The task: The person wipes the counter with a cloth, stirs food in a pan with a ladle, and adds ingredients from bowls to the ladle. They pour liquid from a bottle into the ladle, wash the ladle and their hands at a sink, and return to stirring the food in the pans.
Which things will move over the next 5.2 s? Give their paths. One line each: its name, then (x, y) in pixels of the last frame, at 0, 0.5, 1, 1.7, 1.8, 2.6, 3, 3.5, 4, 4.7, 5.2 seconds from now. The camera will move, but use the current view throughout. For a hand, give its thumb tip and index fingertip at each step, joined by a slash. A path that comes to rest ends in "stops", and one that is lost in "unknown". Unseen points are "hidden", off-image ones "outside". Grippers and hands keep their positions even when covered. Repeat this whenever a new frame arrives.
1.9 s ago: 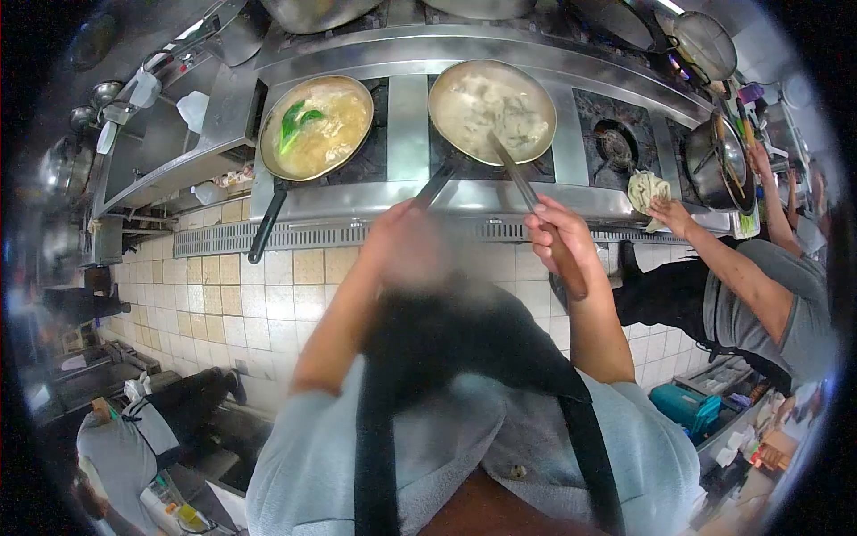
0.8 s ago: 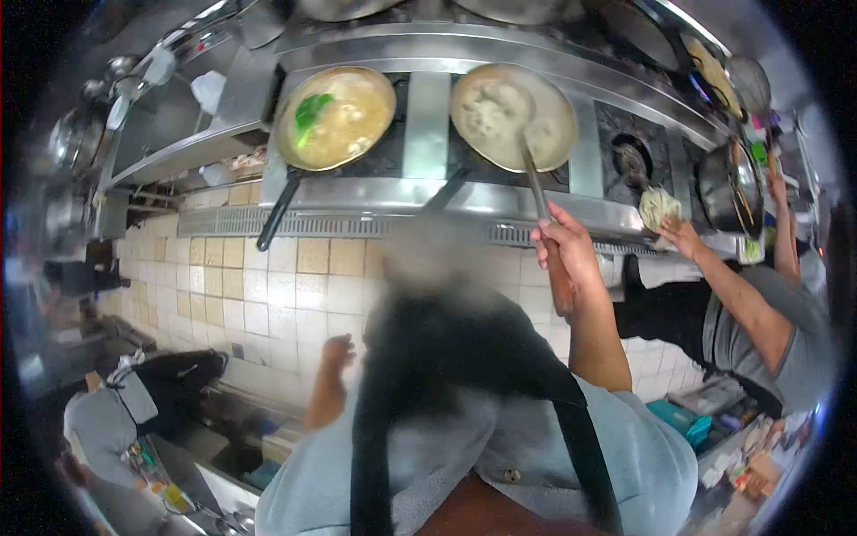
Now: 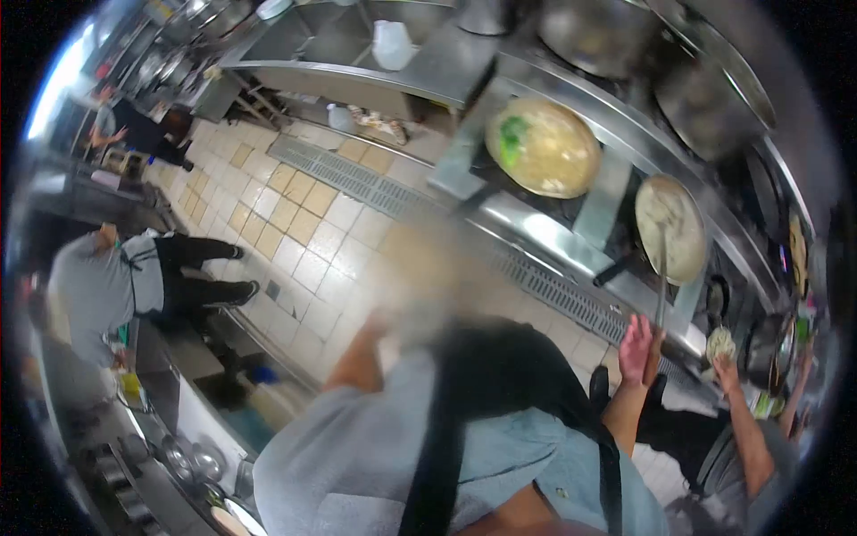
pale yellow cloth: hidden (214, 72) (214, 72) (214, 72) (214, 72) (214, 72) (214, 72) (218, 64) (240, 60) (322, 59) (434, 71)
left hand: (399, 308)/(397, 312) (355, 308)/(356, 307) (330, 343)/(331, 344) (261, 259)/(266, 263) (256, 251)/(261, 254) (219, 145)/(219, 147) (213, 86)/(209, 80) (218, 65)/(221, 60) (247, 68)/(254, 59) (323, 77)/(334, 68) (429, 97)/(452, 88)
right hand: (659, 329)/(643, 314) (554, 325)/(546, 333) (463, 257)/(465, 263) (396, 182)/(401, 187) (390, 171)/(393, 173) (329, 115)/(332, 120) (321, 108)/(324, 111) (264, 163)/(267, 171) (258, 180)/(261, 186) (278, 217)/(281, 222) (282, 212)/(285, 220)

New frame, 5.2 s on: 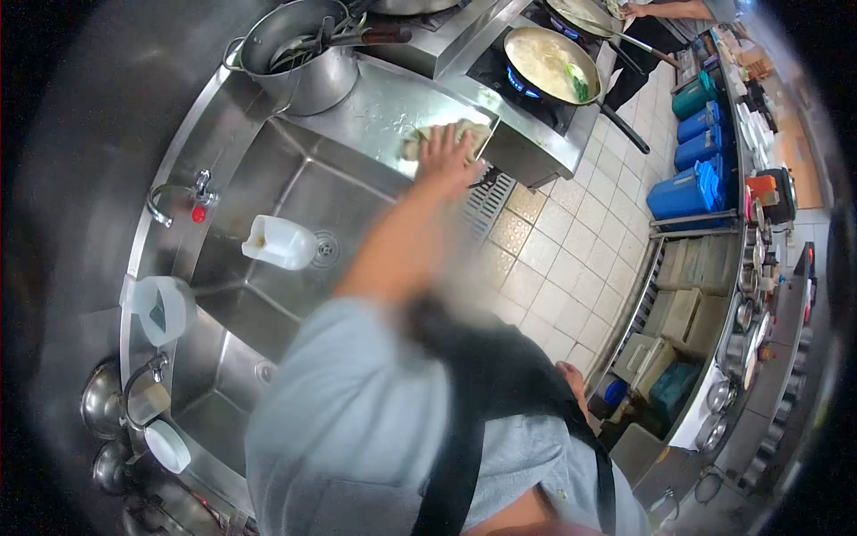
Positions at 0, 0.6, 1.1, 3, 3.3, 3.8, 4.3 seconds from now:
pale yellow cloth: (446, 139) (352, 159) (460, 83) (456, 121) stops
left hand: (475, 158)/(467, 128) (348, 151)/(336, 144) (463, 85)/(456, 74) (533, 254)/(521, 249) (594, 239)/(592, 248) (591, 249)/(580, 250) (589, 230)/(580, 232)
right hand: (560, 357)/(559, 357) (576, 357)/(573, 358) (625, 295)/(621, 297) (669, 63)/(653, 65) (649, 48)/(640, 51) (661, 60)/(648, 46) (661, 42)/(658, 43)

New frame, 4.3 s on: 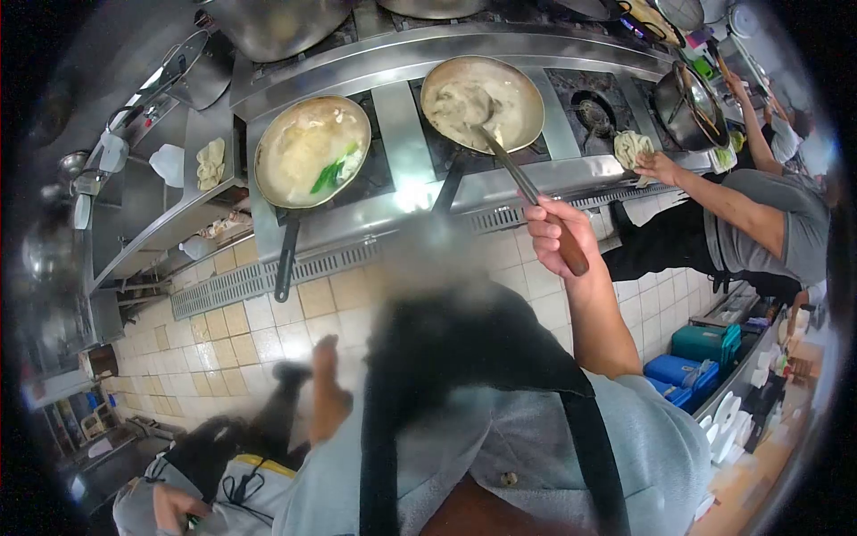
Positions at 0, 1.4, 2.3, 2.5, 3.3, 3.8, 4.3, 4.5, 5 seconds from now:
steel ladle with wooden handle: (514, 170) (566, 168) (565, 165) (563, 150) (561, 152) (578, 165) (641, 195) (642, 230) (607, 216)
left hand: (333, 337)/(332, 331) (366, 356)/(360, 349) unknown
right hand: (546, 195)/(540, 195) (588, 233)/(584, 199) (589, 229)/(587, 195) (587, 214)/(584, 183) (564, 247)/(577, 207) (626, 278)/(631, 244) (789, 397)/(800, 339) (764, 348)/(775, 277) (769, 322)/(779, 248)

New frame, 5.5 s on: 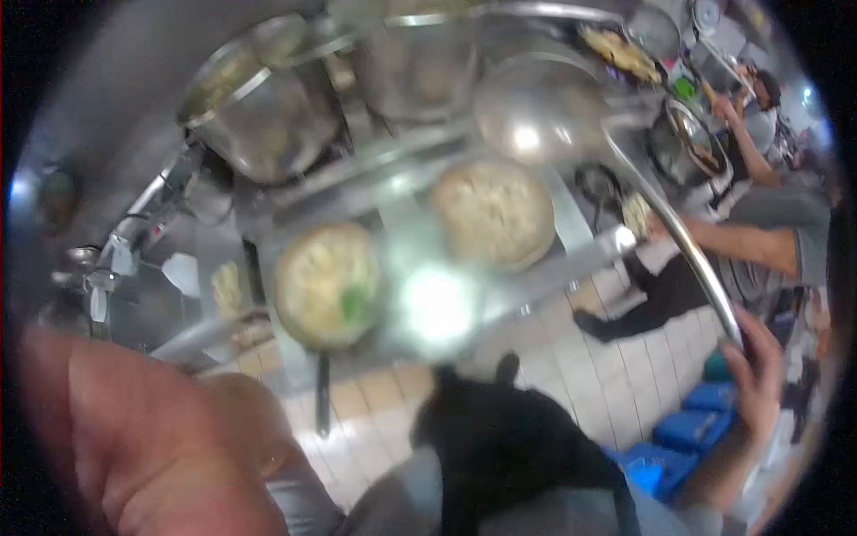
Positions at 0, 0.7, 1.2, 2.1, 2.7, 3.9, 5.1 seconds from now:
steel ladle with wooden handle: (659, 204) (578, 302) (595, 444) outside outside outside hidden
right hand: (733, 356)/(740, 317) (562, 401)/(569, 371) outside/(597, 526) outside stops

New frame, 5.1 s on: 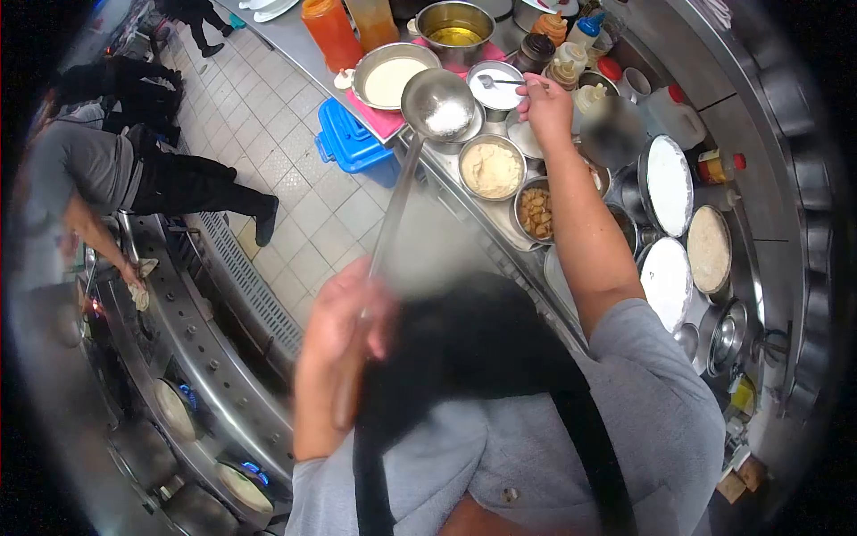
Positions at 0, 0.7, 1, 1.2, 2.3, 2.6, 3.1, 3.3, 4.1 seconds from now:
steel ladle with wooden handle: hidden (386, 226) (382, 226) (382, 226) (381, 232) (379, 236) (397, 250) (386, 243) (374, 245)
small metal spoon: (506, 82) (526, 157) (517, 163) (509, 171) (515, 167) (524, 162) (523, 167) (515, 173) (515, 173)
right hand: (531, 77)/(523, 74) (539, 153)/(531, 146) (543, 166)/(535, 159) (534, 170)/(526, 164) (548, 153)/(538, 153) (564, 148)/(553, 147) (567, 151)/(562, 147) (565, 137)/(585, 115) (549, 71)/(587, 55)

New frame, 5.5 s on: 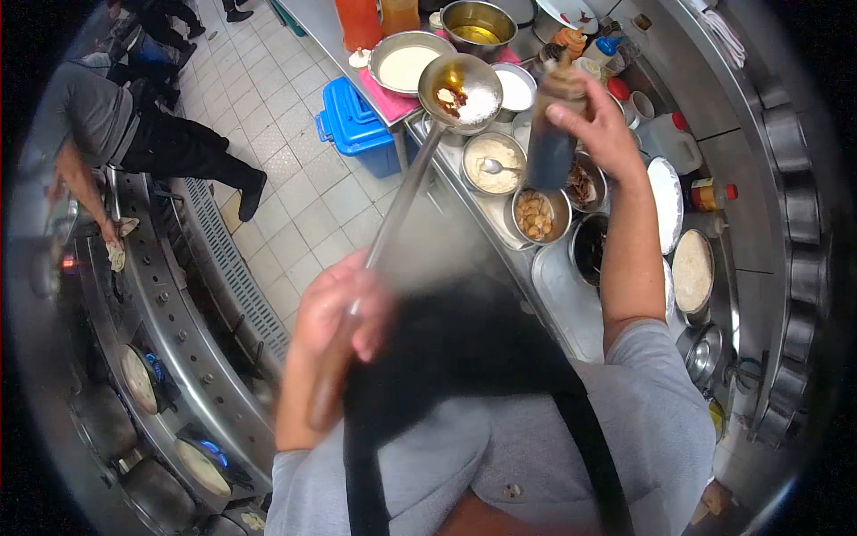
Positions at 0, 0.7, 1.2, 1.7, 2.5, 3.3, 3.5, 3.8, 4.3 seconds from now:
steel ladle with wooden handle: (395, 217) (254, 265) (159, 353) (124, 374) (126, 368) (126, 349) (124, 362) (111, 352) (127, 344)
squeeze bottle of dark sauce: (554, 127) (558, 81) hidden hidden hidden hidden hidden hidden hidden
left hand: (367, 268)/(399, 242) (246, 321)/(270, 285) (172, 366)/(173, 353) (125, 365)/(131, 356) (318, 378)/(324, 374) (301, 375)/(306, 370) (288, 378)/(297, 374) stops
right hand: (550, 109)/(552, 76) (545, 88)/(564, 60) (241, 213)/(235, 196) (132, 366)/(144, 370) (123, 353)/(126, 353) (129, 339)/(128, 339) (118, 344)/(123, 348) (107, 331)/(113, 337) (130, 332)/(126, 335)

